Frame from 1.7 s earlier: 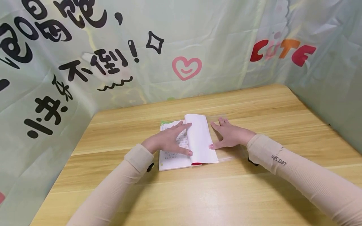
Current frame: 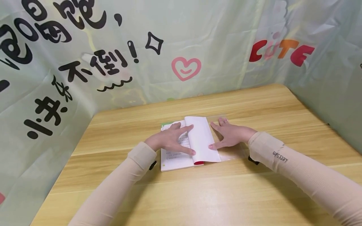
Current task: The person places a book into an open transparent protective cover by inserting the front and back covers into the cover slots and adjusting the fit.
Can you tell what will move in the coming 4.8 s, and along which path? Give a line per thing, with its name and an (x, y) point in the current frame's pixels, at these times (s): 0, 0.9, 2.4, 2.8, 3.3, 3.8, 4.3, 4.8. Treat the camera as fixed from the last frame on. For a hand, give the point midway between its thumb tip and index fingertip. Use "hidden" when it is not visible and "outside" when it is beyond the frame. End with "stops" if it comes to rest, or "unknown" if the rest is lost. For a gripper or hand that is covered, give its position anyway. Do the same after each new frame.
red paperback book: (189, 144) (190, 143) (193, 143) (194, 143) (195, 142) stops
transparent book cover: (223, 151) (223, 151) hidden (231, 151) (233, 150) stops

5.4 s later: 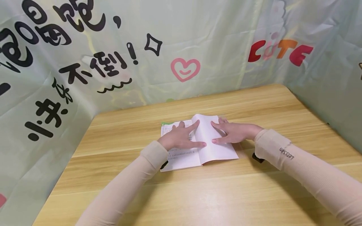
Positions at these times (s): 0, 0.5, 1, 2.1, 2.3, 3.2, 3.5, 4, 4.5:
red paperback book: (197, 143) (199, 143) (200, 142) (199, 140) (199, 140) (202, 138) (208, 137) (212, 136) (209, 136)
transparent book cover: (234, 148) (233, 148) (232, 147) (229, 140) (227, 140) (225, 137) (230, 135) (233, 133) (228, 131)
left hand: (205, 132) (208, 134) (210, 135) (206, 134) (206, 133) (194, 133) (189, 134) (188, 136) (186, 138)

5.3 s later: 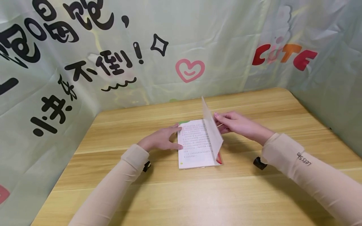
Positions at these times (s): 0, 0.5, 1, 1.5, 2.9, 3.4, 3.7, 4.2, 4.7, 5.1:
transparent book cover: (213, 134) (204, 139) (198, 142) (197, 142) (197, 142) (197, 141) (198, 140) (198, 139) (196, 138) (195, 139)
right hand: (214, 120) (204, 134) (200, 145) (200, 154) (202, 153) (220, 154) (219, 154) (219, 154) (211, 154) (210, 155)

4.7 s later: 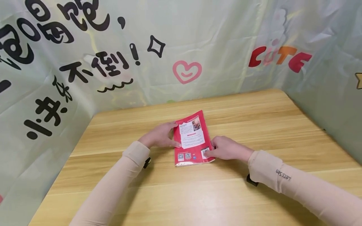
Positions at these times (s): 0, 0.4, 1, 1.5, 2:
left hand: (183, 135) (191, 127) (200, 114) stops

